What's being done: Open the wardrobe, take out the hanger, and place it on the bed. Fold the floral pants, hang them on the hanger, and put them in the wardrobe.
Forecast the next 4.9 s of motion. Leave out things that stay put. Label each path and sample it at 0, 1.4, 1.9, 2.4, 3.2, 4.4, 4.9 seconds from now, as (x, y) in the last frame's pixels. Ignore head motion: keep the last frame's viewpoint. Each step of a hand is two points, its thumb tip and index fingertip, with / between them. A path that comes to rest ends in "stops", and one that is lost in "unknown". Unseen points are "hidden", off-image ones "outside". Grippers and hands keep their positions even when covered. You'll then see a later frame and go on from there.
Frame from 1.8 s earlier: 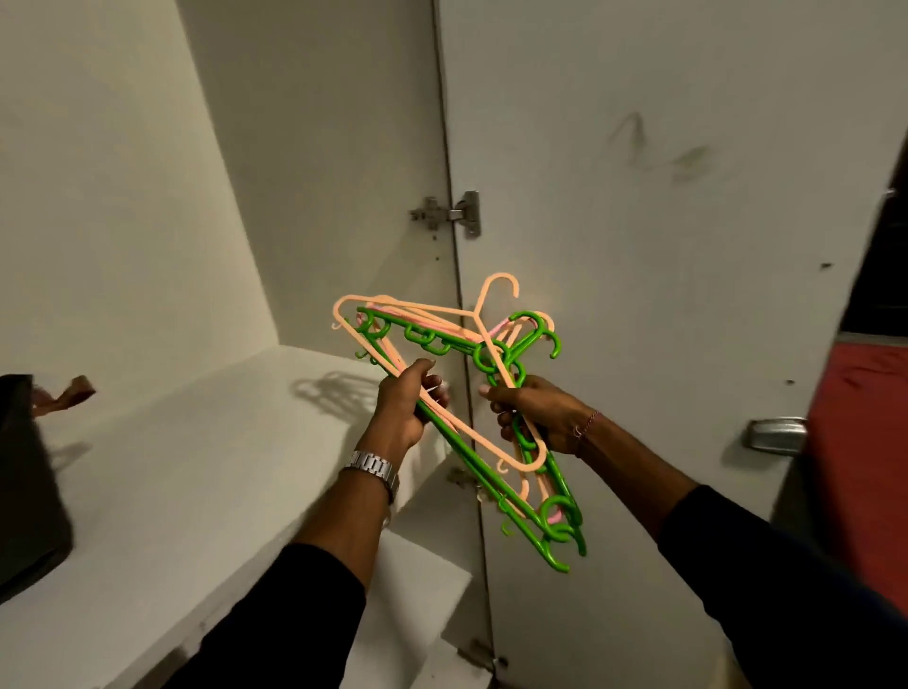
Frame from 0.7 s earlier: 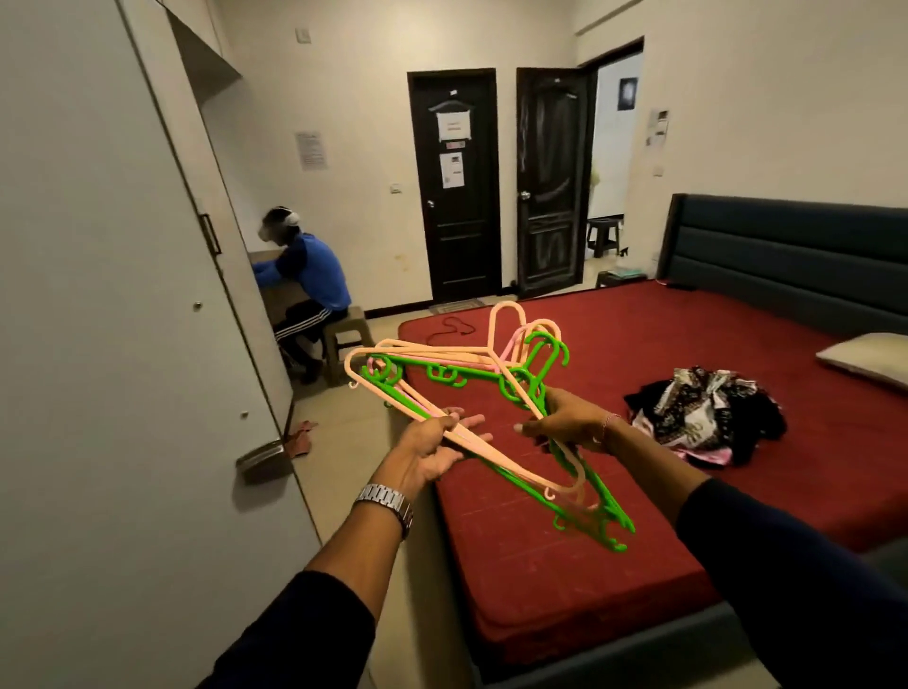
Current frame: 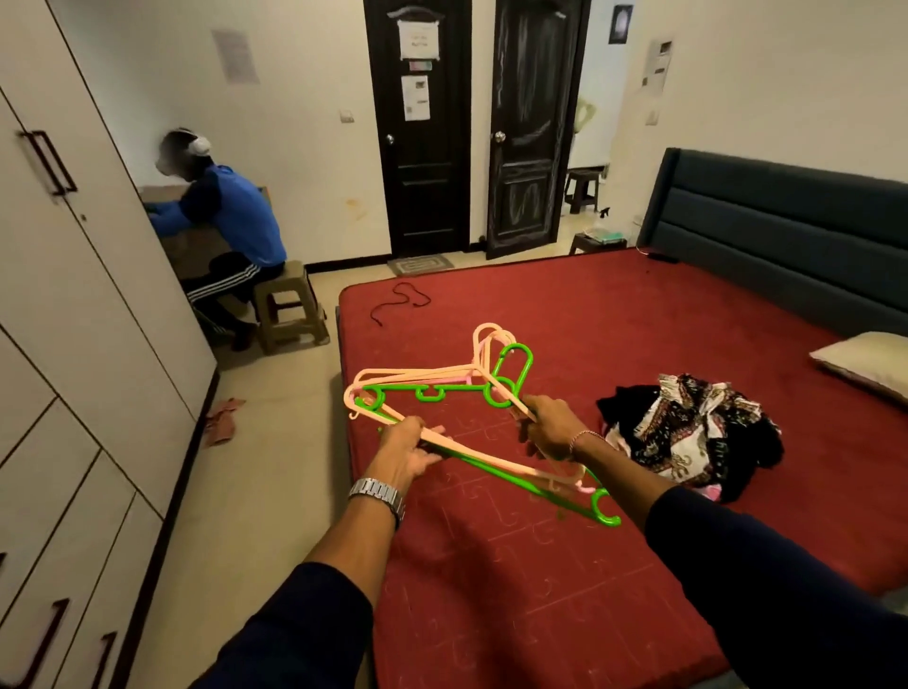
bunch of green and pink plastic hangers: (468, 412) (434, 421) stops
elephant-print patterned pants: (690, 428) (690, 428) (690, 428) (690, 428) (686, 432) (678, 420) (671, 371)
left hand: (423, 432)/(421, 428) (424, 421)/(427, 417) (452, 414)/(444, 405) (519, 404)/(510, 399) (650, 406)/(644, 402) (673, 346)/(678, 344) (663, 297)/(663, 303)
right hand: (535, 422)/(521, 426) (480, 399)/(475, 388) (497, 411)/(490, 396) (554, 414)/(555, 399) (702, 406)/(696, 401) (681, 355)/(693, 353) (690, 289)/(703, 287)

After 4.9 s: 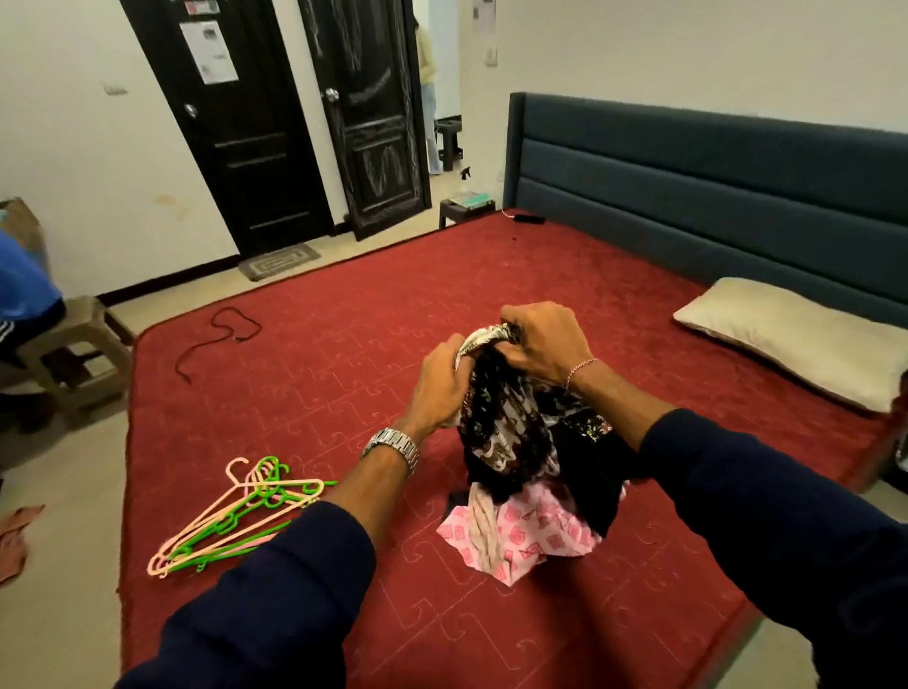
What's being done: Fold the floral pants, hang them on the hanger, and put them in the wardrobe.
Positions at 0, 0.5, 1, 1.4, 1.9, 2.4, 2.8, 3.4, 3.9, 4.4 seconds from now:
elephant-print patterned pants: (518, 419) (513, 340) (501, 290) (445, 287) (357, 418) (203, 480) (243, 652) outside outside outside
left hand: (469, 354)/(471, 362) (461, 238)/(453, 259) (380, 64)/(378, 83) outside (114, 83)/(81, 84) outside (196, 384)/(153, 425) (246, 588)/(265, 560) (237, 556)/(237, 540) (261, 497)/(239, 531)
right hand: (501, 338)/(517, 337) (530, 228)/(559, 255) (495, 69)/(527, 96) outside (245, 109)/(301, 148) outside (179, 429)/(227, 430) (279, 540)/(288, 509) (281, 549)/(279, 529) (257, 536)/(278, 530)

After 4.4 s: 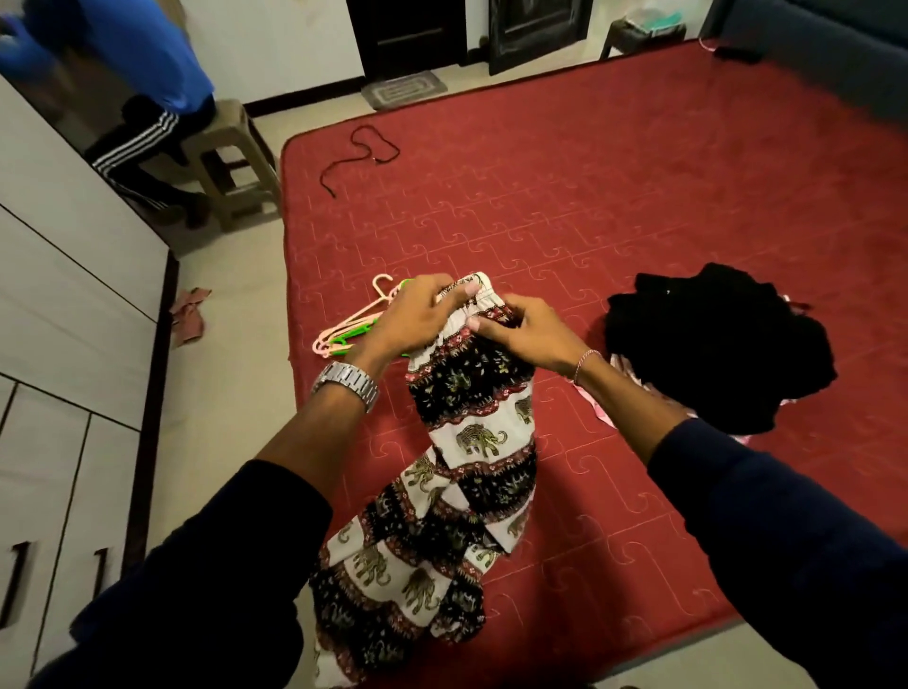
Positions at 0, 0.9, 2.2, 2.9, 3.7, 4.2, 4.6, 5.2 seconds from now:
elephant-print patterned pants: (451, 490) (582, 379) (509, 494) (500, 475) (521, 464) (555, 475) (561, 475) (565, 480)
left hand: (476, 284)/(449, 314) (404, 256)/(384, 296) (458, 529)/(436, 497) (409, 526)/(405, 505) (505, 515)/(502, 502) (521, 520)/(503, 513) (519, 504)/(509, 488) (501, 514)/(497, 512)
right hand: (469, 321)/(480, 324) (614, 358)/(624, 362) (558, 480)/(579, 457) (657, 422)/(652, 386) (666, 505)/(669, 497) (783, 492)/(788, 471) (615, 434)/(620, 444) (731, 398)/(707, 392)

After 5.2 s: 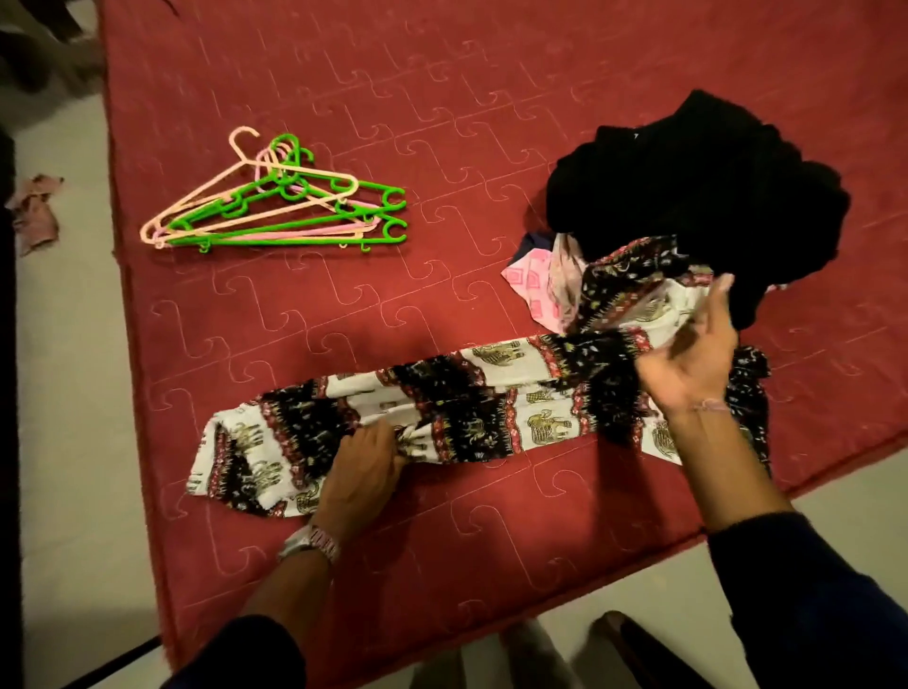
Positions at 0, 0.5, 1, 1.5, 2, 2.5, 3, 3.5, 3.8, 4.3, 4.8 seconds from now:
elephant-print patterned pants: (475, 402) (480, 425) (470, 422) (437, 425) (431, 426) (428, 412) (435, 407) (370, 361) (287, 332) hidden hidden
left hand: (394, 448)/(392, 445) (305, 440)/(275, 445) (261, 403)/(254, 417) (213, 387)/(216, 383) (225, 380)/(220, 413) (197, 418)/(176, 409) (208, 405)/(211, 411) outside/(5, 321) unknown
right hand: (710, 278)/(678, 271) (515, 384)/(520, 381) (346, 445)/(344, 416) (233, 460)/(264, 440) (394, 373)/(439, 395) (386, 335)/(394, 337) (388, 325)/(391, 304) (374, 242)/(386, 227) outside unknown

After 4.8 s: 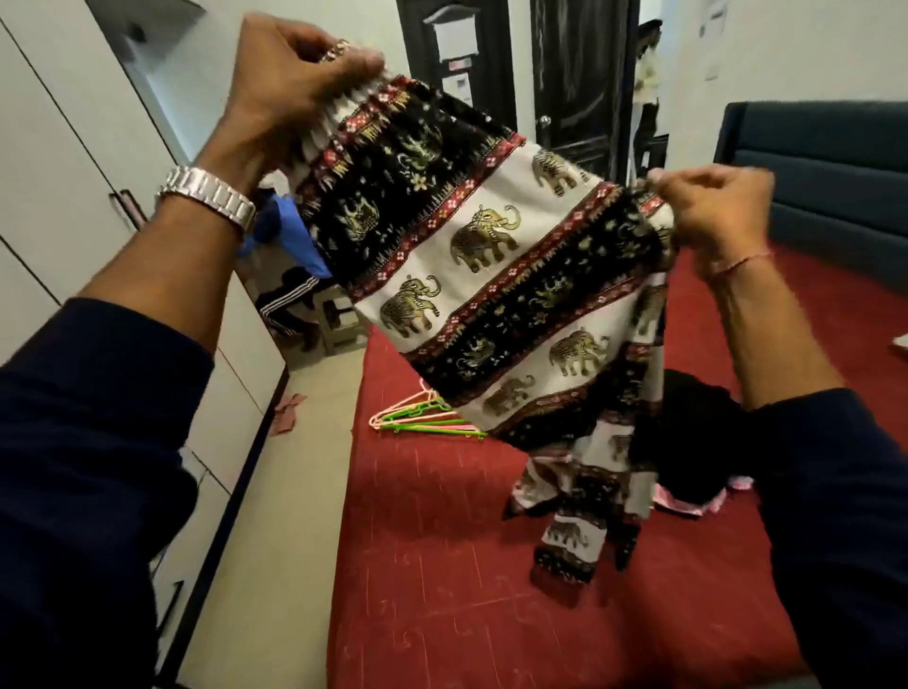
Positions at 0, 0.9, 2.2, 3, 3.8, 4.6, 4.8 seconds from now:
elephant-print patterned pants: (518, 313) (486, 584) (522, 589) (532, 580) (554, 571) (543, 576) (541, 579)
left hand: (390, 57)/(370, 83) (363, 557)/(360, 560) (545, 519)/(546, 512) (544, 490)/(538, 484) (574, 508)/(570, 502) (586, 541)/(582, 541) (578, 523)/(575, 525)
right hand: (653, 174)/(662, 182) (474, 486)/(481, 490) (592, 559)/(604, 560) (655, 547)/(654, 529) (654, 521)/(672, 537) (630, 550)/(637, 559) (647, 595)/(660, 587)

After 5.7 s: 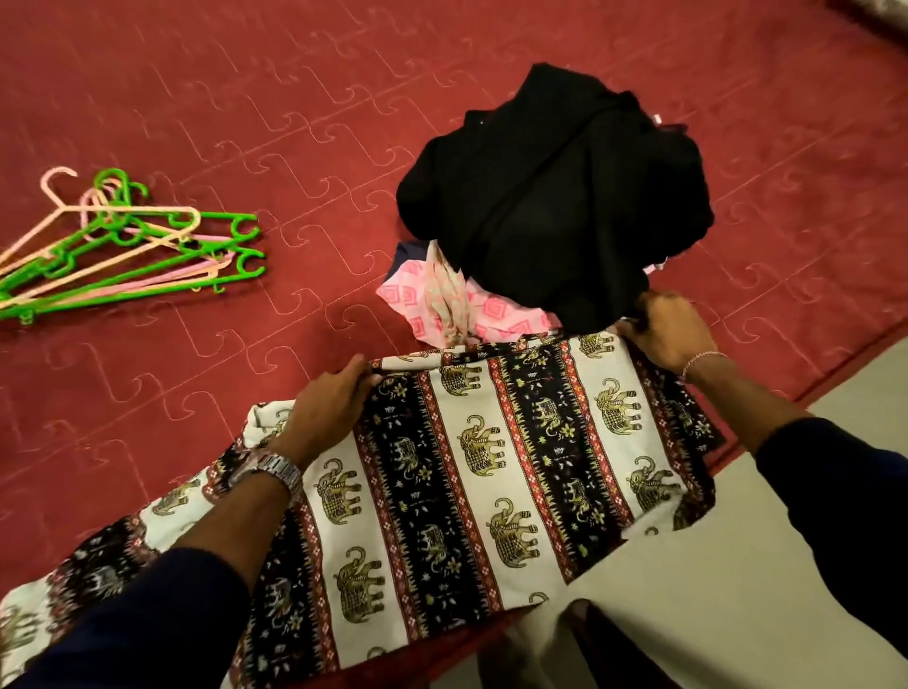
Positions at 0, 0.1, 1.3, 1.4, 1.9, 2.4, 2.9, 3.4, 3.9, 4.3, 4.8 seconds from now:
elephant-print patterned pants: (397, 497) (399, 500) (377, 509) (378, 509) (375, 503) (370, 506) (349, 500) (346, 506) (366, 484) (385, 489) (313, 522)
left hand: (377, 377)/(365, 382) (383, 389)/(362, 401) (329, 418)/(330, 398) (379, 421)/(379, 399) (365, 426)/(345, 392) (248, 466)/(234, 439) (228, 504)/(184, 457) (283, 477)/(269, 433) (502, 449)/(494, 396) (577, 449)/(565, 391) (462, 378)/(506, 404)
right hand: (619, 323)/(641, 319) (620, 335)/(641, 312) (550, 352)/(567, 348) (490, 387)/(498, 383) (409, 395)/(413, 365) (227, 409)/(261, 416) (226, 388)/(243, 379) (349, 423)/(347, 397) (629, 411)/(655, 396) (636, 386)/(645, 377) (481, 443)/(482, 373)

